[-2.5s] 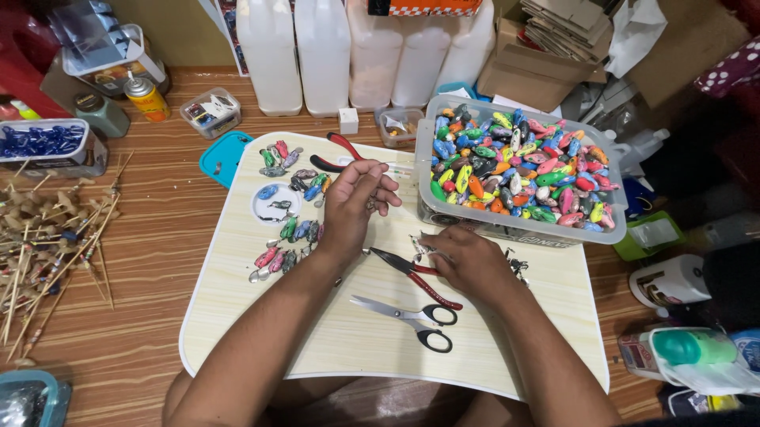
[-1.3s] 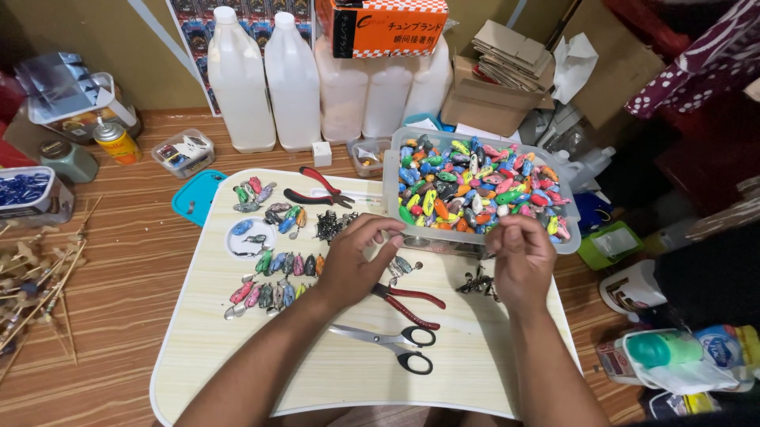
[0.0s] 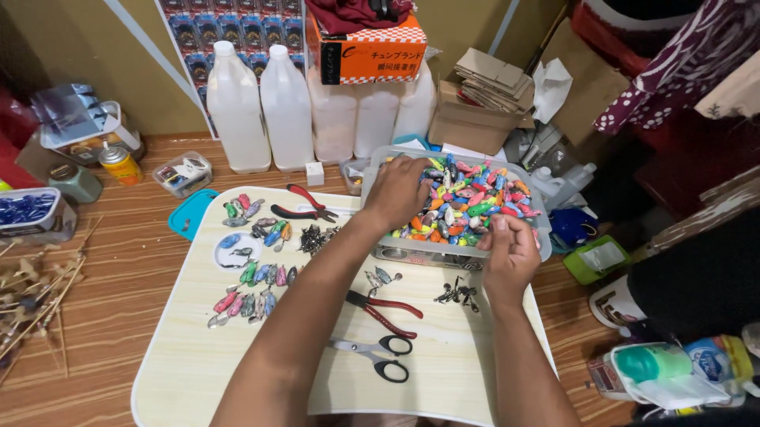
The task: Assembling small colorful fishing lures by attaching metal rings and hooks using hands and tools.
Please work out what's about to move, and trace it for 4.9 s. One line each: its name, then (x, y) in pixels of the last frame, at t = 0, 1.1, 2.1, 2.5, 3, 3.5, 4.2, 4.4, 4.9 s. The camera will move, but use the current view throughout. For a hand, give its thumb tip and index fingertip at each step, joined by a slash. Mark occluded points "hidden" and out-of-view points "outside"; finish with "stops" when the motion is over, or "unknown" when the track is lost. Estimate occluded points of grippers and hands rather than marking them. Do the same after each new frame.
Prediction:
left hand: (426, 184)/(430, 162) (430, 180)/(430, 155) (435, 191)/(441, 182) (422, 184)/(420, 173) (434, 206)/(427, 197) (433, 193)/(434, 185) (425, 175)/(431, 163) (426, 176)/(432, 166) (431, 183)/(440, 170)
right hand: (503, 221)/(494, 216) (522, 220)/(512, 216) (535, 217)/(524, 214) stops

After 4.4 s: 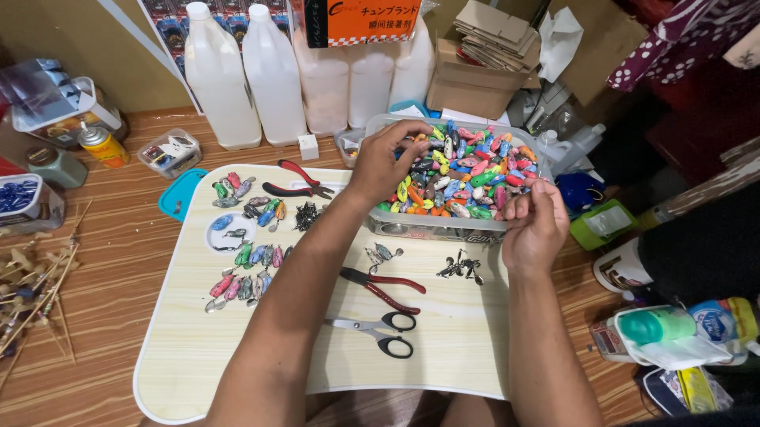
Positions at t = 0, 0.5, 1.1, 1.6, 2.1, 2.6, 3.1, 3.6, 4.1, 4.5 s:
orange fishing lure: hidden hidden hidden (360, 224) (366, 257) (365, 253) (367, 241) (369, 240) (374, 243) (378, 243)
left hand: (427, 143)/(433, 132) (433, 151)/(442, 137) (426, 135)/(421, 121) (365, 239)/(361, 210) (362, 268)/(360, 246) (361, 262)/(366, 245) (355, 254)/(366, 224) (354, 254)/(363, 224) (358, 253)/(367, 232) (362, 250)/(372, 231)
right hand: (542, 186)/(530, 182) (541, 184)/(530, 182) (539, 185)/(528, 181) (533, 184)/(525, 182) (535, 185)/(528, 184) (534, 187)/(529, 187) (457, 217)/(449, 210) (382, 255)/(379, 244) (384, 252)/(383, 245) (388, 251)/(387, 246)

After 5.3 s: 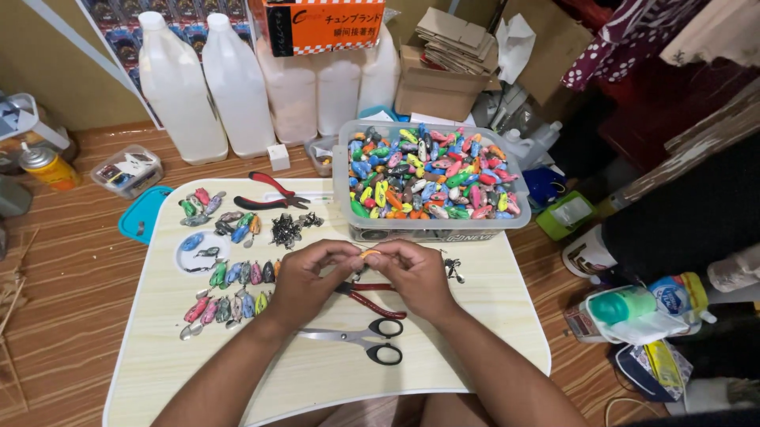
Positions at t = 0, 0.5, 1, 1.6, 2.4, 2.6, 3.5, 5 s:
left hand: (359, 264)/(360, 252) (360, 268)/(360, 255) (362, 266)/(362, 253) (364, 266)/(363, 255) (359, 262)/(365, 263) (359, 264)/(363, 266) (355, 271)/(366, 265) (463, 183)/(466, 179)
right hand: (373, 260)/(371, 252) (368, 262)/(367, 257) (365, 264)/(366, 250) (369, 260)/(367, 250) (372, 261)/(364, 250) (377, 263)/(371, 254) (360, 279)/(366, 257) (503, 188)/(486, 180)

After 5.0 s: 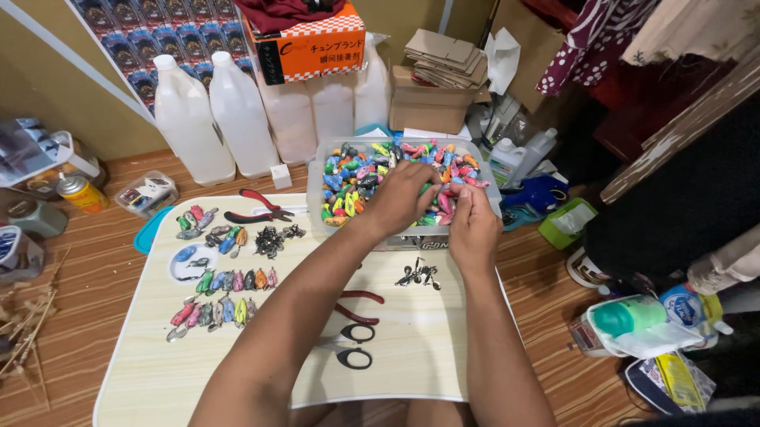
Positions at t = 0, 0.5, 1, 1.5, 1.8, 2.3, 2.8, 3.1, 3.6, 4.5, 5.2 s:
blue fishing lure: hidden hidden (315, 248) (300, 255) (293, 263) (323, 271) (317, 272) (305, 269) (317, 272) (324, 279) (317, 271)
left hand: (434, 190)/(436, 186) (391, 156)/(387, 142) (320, 267)/(309, 229) (304, 270)/(299, 242) (305, 272)/(300, 242) (314, 277)/(316, 262) (310, 266)/(314, 260) (301, 254)/(308, 257) (307, 262)/(312, 261) (309, 270)/(313, 273) (304, 264)/(313, 257)
right hand: (466, 192)/(451, 185) (454, 197)/(441, 188) (371, 234)/(359, 227) (373, 273)/(370, 271) (365, 270)/(359, 257) (330, 277)/(326, 262) (317, 278)/(319, 273) (306, 280)/(313, 282) (319, 280)/(323, 276) (319, 281)/(315, 275) (314, 282)/(319, 265)

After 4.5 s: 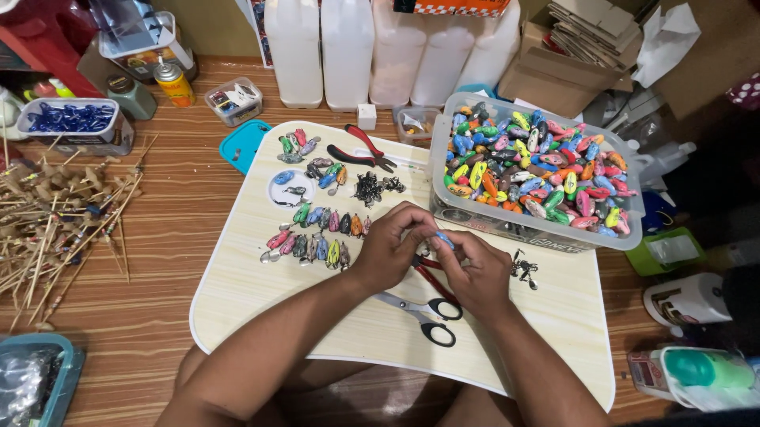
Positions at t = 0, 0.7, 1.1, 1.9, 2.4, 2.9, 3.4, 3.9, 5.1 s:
black-handled scissors: (419, 312) (419, 312) (419, 312) (418, 301) (445, 239) (431, 219) (452, 226) (428, 239) (428, 248)
blue fishing lure: (444, 240) (437, 229) (430, 223) (401, 189) (425, 233) (410, 202) (397, 171) (395, 165) (394, 177)
left hand: (431, 226)/(434, 230) (424, 217)/(431, 212) (397, 200)/(429, 205) (396, 202)/(400, 172) (422, 241)/(436, 220) (407, 213)/(418, 191) (390, 164)/(402, 151) (389, 182)/(397, 141) (383, 182)/(399, 167)
right hand: (437, 240)/(436, 233) (432, 240)/(443, 223) (433, 247)/(443, 231) (430, 316)/(439, 307) (456, 250)/(458, 239) (450, 239)/(462, 224) (450, 252)/(443, 259) (429, 275)/(421, 277) (433, 285)/(428, 287)

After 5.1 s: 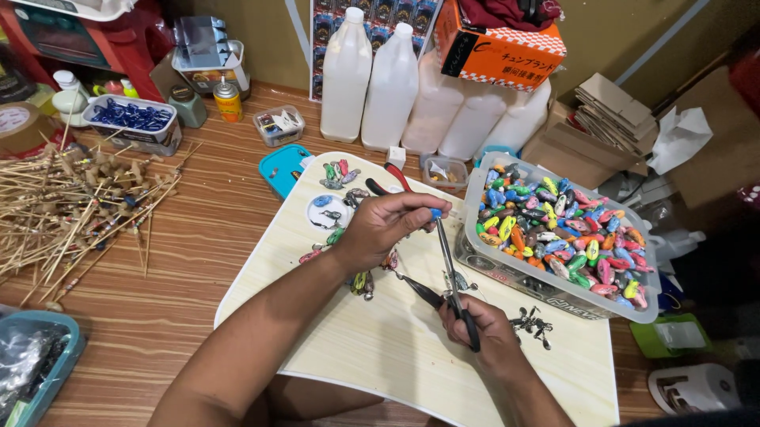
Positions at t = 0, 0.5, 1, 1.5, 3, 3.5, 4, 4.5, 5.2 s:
black-handled scissors: (454, 288) (454, 289) (454, 286) (456, 287) (459, 289) (461, 291) (469, 277) stops
blue fishing lure: (436, 215) (437, 222) (435, 221) (433, 220) (432, 213) (435, 220) (439, 235) (449, 248) (449, 249)
left hand: (426, 218)/(442, 207) (428, 224)/(444, 210) (427, 221)/(443, 209) (426, 222)/(440, 210) (420, 217)/(433, 187) (427, 224)/(439, 212) (431, 238)/(442, 226) (439, 258)/(442, 240) (441, 259)/(444, 241)
right hand: (455, 324)/(447, 326) (454, 327)/(450, 327) (446, 320)/(455, 327) (450, 320)/(457, 327) (467, 331)/(459, 337) (474, 329)/(460, 334) (474, 324)/(497, 306) (471, 321)/(497, 306) (469, 323)/(491, 315)

